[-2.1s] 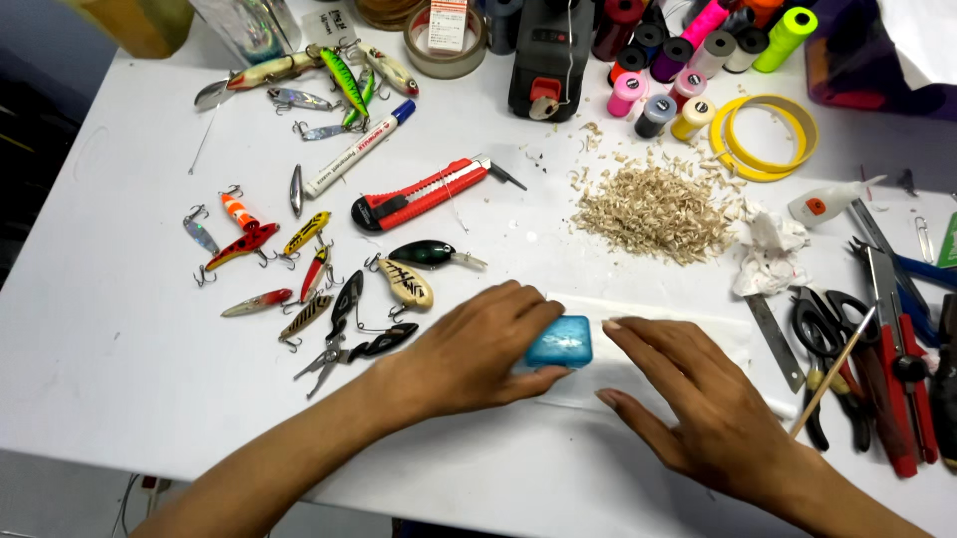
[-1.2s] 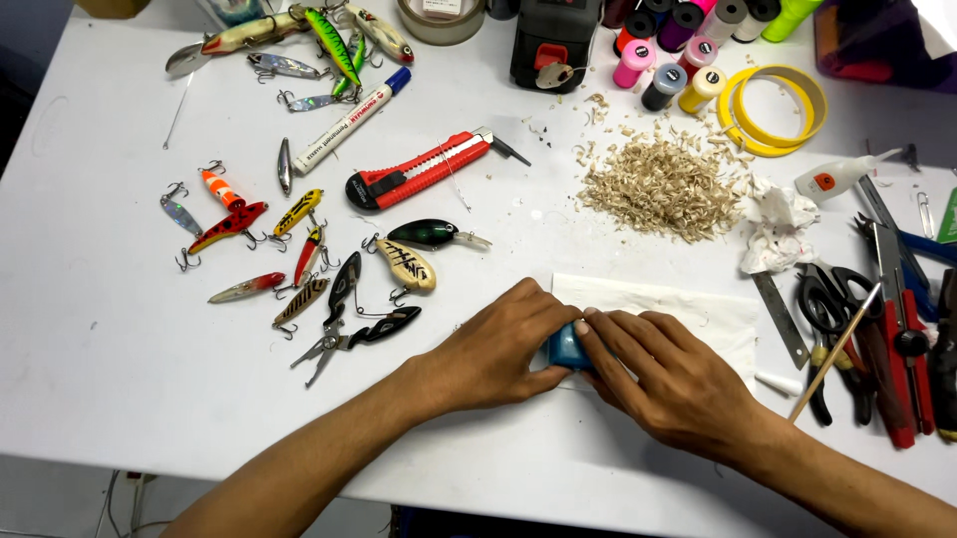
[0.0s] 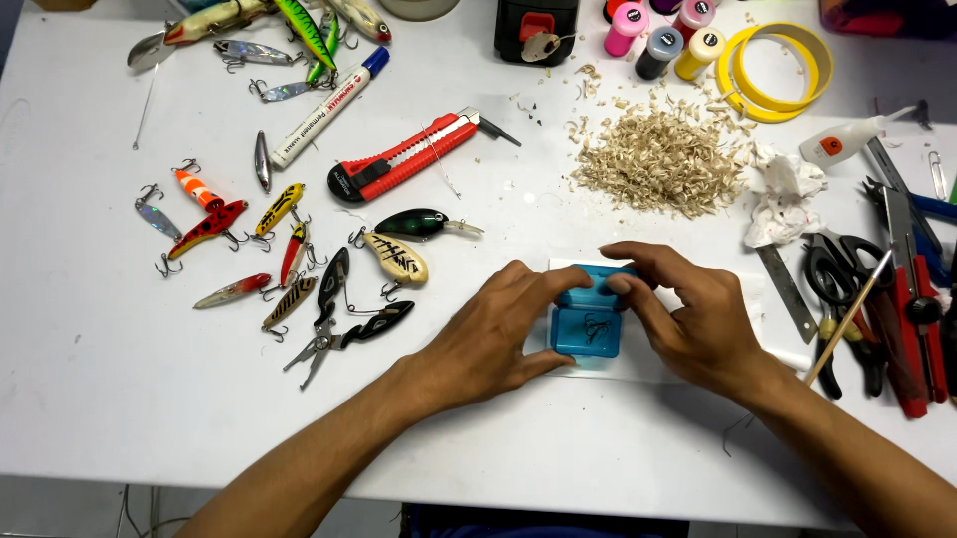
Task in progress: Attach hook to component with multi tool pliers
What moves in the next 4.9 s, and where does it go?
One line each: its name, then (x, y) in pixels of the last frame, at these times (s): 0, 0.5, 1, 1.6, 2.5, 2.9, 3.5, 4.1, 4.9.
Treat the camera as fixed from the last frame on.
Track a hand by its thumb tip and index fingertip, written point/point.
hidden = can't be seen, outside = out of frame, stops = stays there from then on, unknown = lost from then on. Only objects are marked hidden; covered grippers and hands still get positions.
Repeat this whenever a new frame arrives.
small blue plastic box: (586, 317) (583, 311) (575, 307) (573, 304) (561, 284) (561, 286) (561, 283) (572, 292) (540, 281)
dark treble hook: (595, 327) (595, 327) (594, 324) (593, 320) (652, 309) (649, 306) (654, 318) stops
dark treble hook: (598, 329) (598, 329) (597, 325) (596, 321) (658, 308) (655, 308) (683, 323) stops
left hand: (565, 356)/(585, 273) (572, 361)/(579, 282) (560, 357)/(576, 278) (557, 358)/(569, 271) (545, 336)/(555, 250) (545, 339)/(555, 251) (544, 337)/(552, 250) (553, 348)/(543, 222) (537, 303)/(533, 262)
right hand: (625, 277)/(610, 251) (622, 334)/(607, 315) (631, 334)/(621, 339) (608, 333)/(597, 322) (679, 327)/(668, 296) (669, 316)/(663, 309) (708, 327)/(692, 301) (647, 337)/(651, 248) (542, 303)/(554, 251)

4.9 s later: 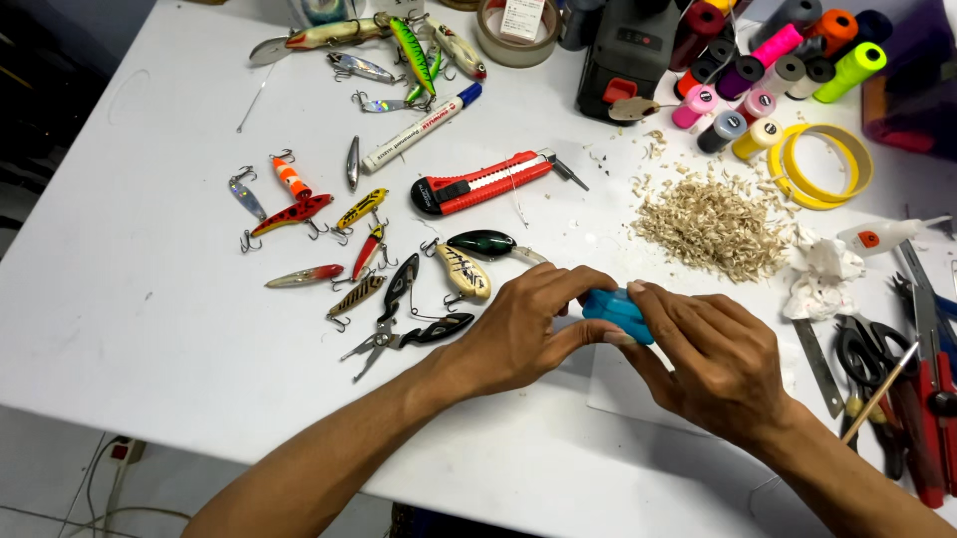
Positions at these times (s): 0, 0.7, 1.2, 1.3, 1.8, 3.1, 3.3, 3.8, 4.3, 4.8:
small blue plastic box: (616, 314) (500, 109) (490, 98) (491, 95) (514, 111) stops
small clear zip bag with red stripe: hidden hidden hidden hidden hidden outside outside outside (948, 224) outside
left hand: (617, 333)/(612, 295) (490, 166)/(477, 166) (489, 162)/(481, 169) (489, 162)/(481, 169) (457, 155)/(454, 178) (396, 269)/(411, 249) unknown
right hand: (613, 335)/(635, 288) (524, 132)/(514, 93) (507, 138)/(512, 106) (517, 126)/(511, 108) (521, 164)/(508, 154) outside outside outside (931, 220)/outside outside

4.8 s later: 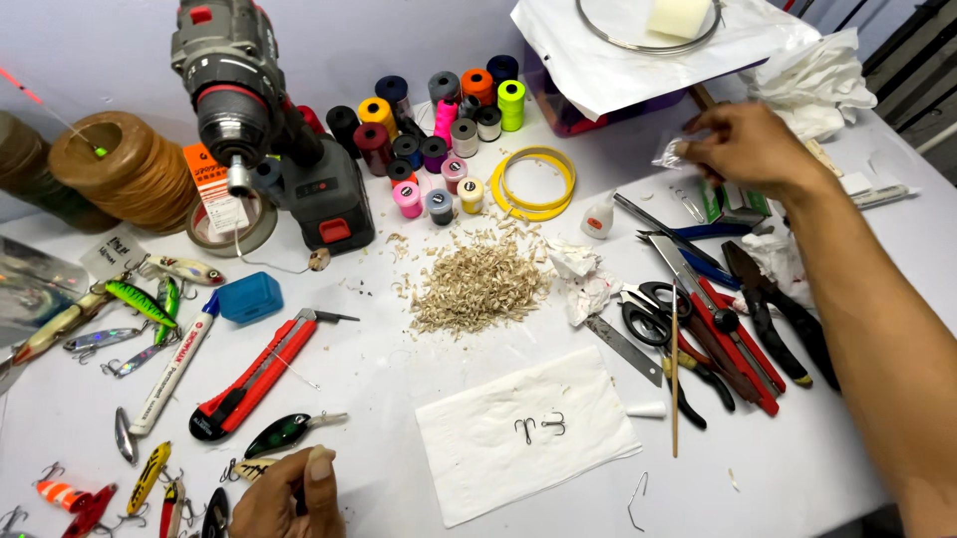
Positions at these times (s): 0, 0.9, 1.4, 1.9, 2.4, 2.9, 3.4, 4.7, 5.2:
small clear zip bag with red stripe: (671, 152) (489, 381) (476, 386) (474, 409) (481, 419) (476, 411) (465, 402) (462, 417) (458, 428)
bunch of small metal split rings: hidden hidden (470, 421) (468, 426) (467, 431) (452, 415) (439, 408) (442, 430) hidden
left hand: (316, 454)/(322, 452) (509, 428)/(478, 384) (467, 402)/(468, 387) (460, 415)/(465, 404) (461, 419)/(468, 407) (449, 415)/(458, 399) (418, 393)/(451, 392) (429, 399)/(454, 399) (429, 419)/(444, 411)
right hand: (686, 154)/(686, 142) (503, 386)/(497, 376) (493, 374)/(477, 363) (484, 389)/(477, 383) (489, 396)/(475, 372) (503, 385)/(501, 373) (497, 400)/(489, 404) (486, 414)/(466, 418) (490, 411)/(485, 440)

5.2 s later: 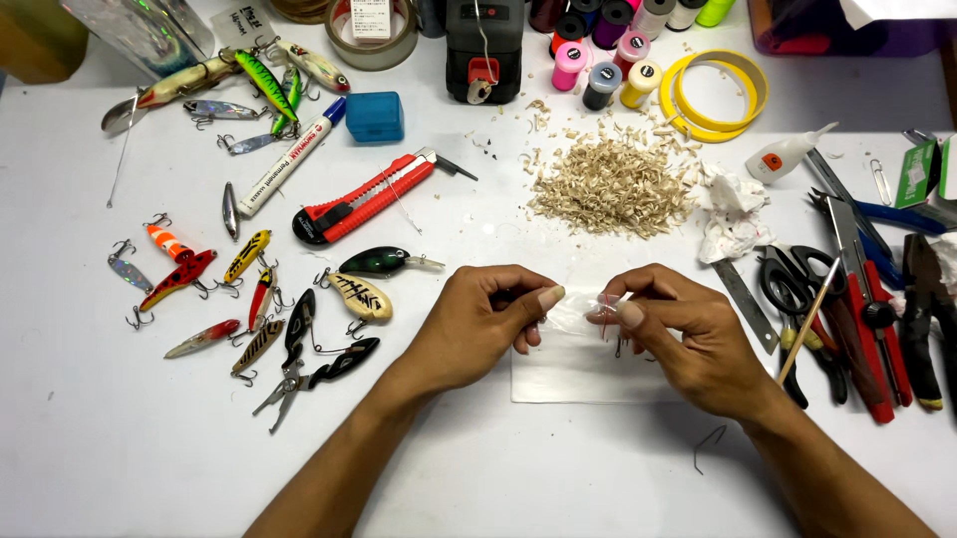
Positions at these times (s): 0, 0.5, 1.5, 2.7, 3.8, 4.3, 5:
small clear zip bag with red stripe: (579, 312) (557, 332) (558, 332) (539, 323) (540, 299) (548, 302) (539, 304)
left hand: (550, 294)/(559, 294) (545, 314)/(551, 308) (551, 307)/(552, 301) (547, 350)/(561, 295) (561, 317)/(571, 269) (563, 323)/(573, 275) (560, 321)/(570, 280)
right hand: (625, 307)/(601, 334) (637, 286)/(625, 325) (632, 293)/(631, 334) (594, 356)/(596, 345) (583, 346)/(578, 328) (561, 353)/(565, 328) (588, 334)/(590, 327)

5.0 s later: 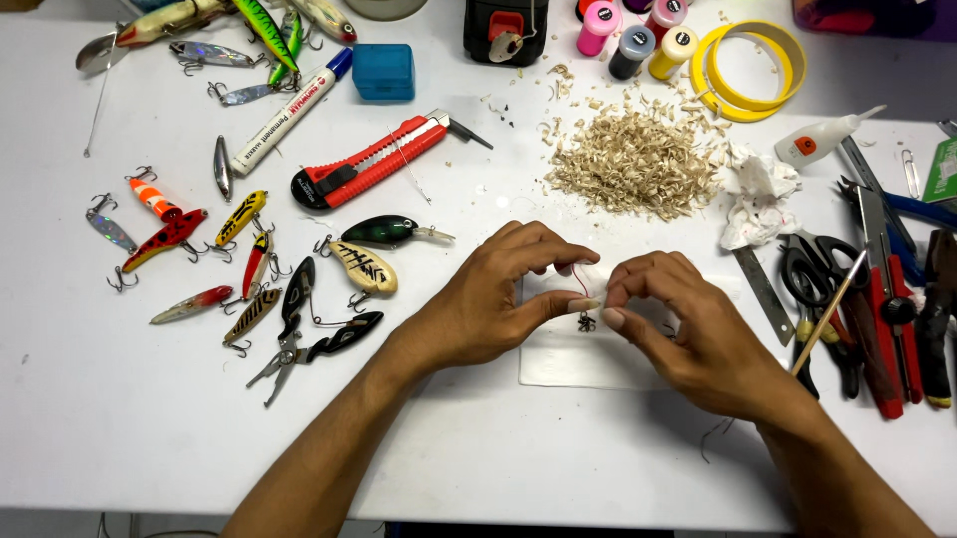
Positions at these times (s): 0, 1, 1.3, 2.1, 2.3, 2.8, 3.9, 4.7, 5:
small clear zip bag with red stripe: (562, 285) (574, 305) (562, 290) (565, 291) (566, 291) (566, 291) (559, 288) (559, 294) (568, 303)
left hand: (585, 304)/(597, 261) (596, 330)/(610, 284) (586, 311)/(598, 264) (585, 311)/(597, 267) (585, 313)/(597, 271) (589, 317)/(600, 269) (584, 313)/(595, 263) (585, 317)/(596, 269) (590, 326)/(604, 278)
right hand: (608, 319)/(609, 312) (638, 306)/(622, 292) (625, 314)/(616, 305) (588, 326)/(599, 304) (584, 326)/(595, 301) (588, 331)/(587, 298) (614, 324)/(611, 308) (601, 328)/(607, 315) (630, 308)/(637, 304)

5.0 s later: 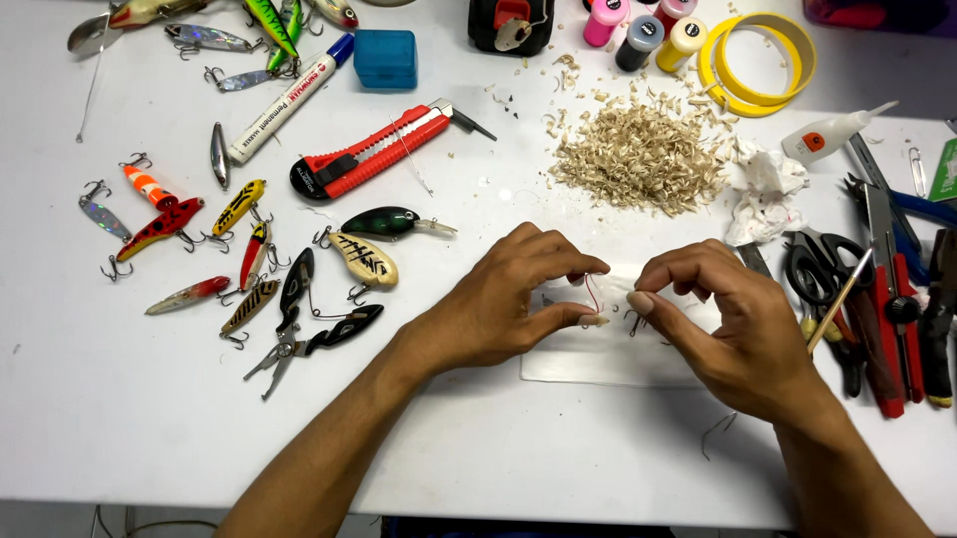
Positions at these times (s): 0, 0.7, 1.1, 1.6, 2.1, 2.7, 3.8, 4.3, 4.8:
small clear zip bag with red stripe: (573, 296) (565, 287) (562, 282) (561, 282) (565, 283) (563, 283) (562, 286) (564, 284) (556, 263)
left hand: (595, 320)/(609, 271) (590, 313)/(604, 261) (588, 308)/(600, 258) (588, 310)/(601, 259) (588, 310)/(599, 259) (588, 311)/(599, 260) (587, 311)/(599, 262) (590, 312)/(603, 261) (584, 292)/(594, 239)
right hand: (635, 302)/(643, 298) (639, 281)/(632, 275) (600, 324)/(598, 307) (602, 325)/(599, 307) (590, 321)/(598, 306) (589, 317)/(599, 306) (598, 320)/(598, 307) (605, 327)/(599, 311) (623, 320)/(620, 308)

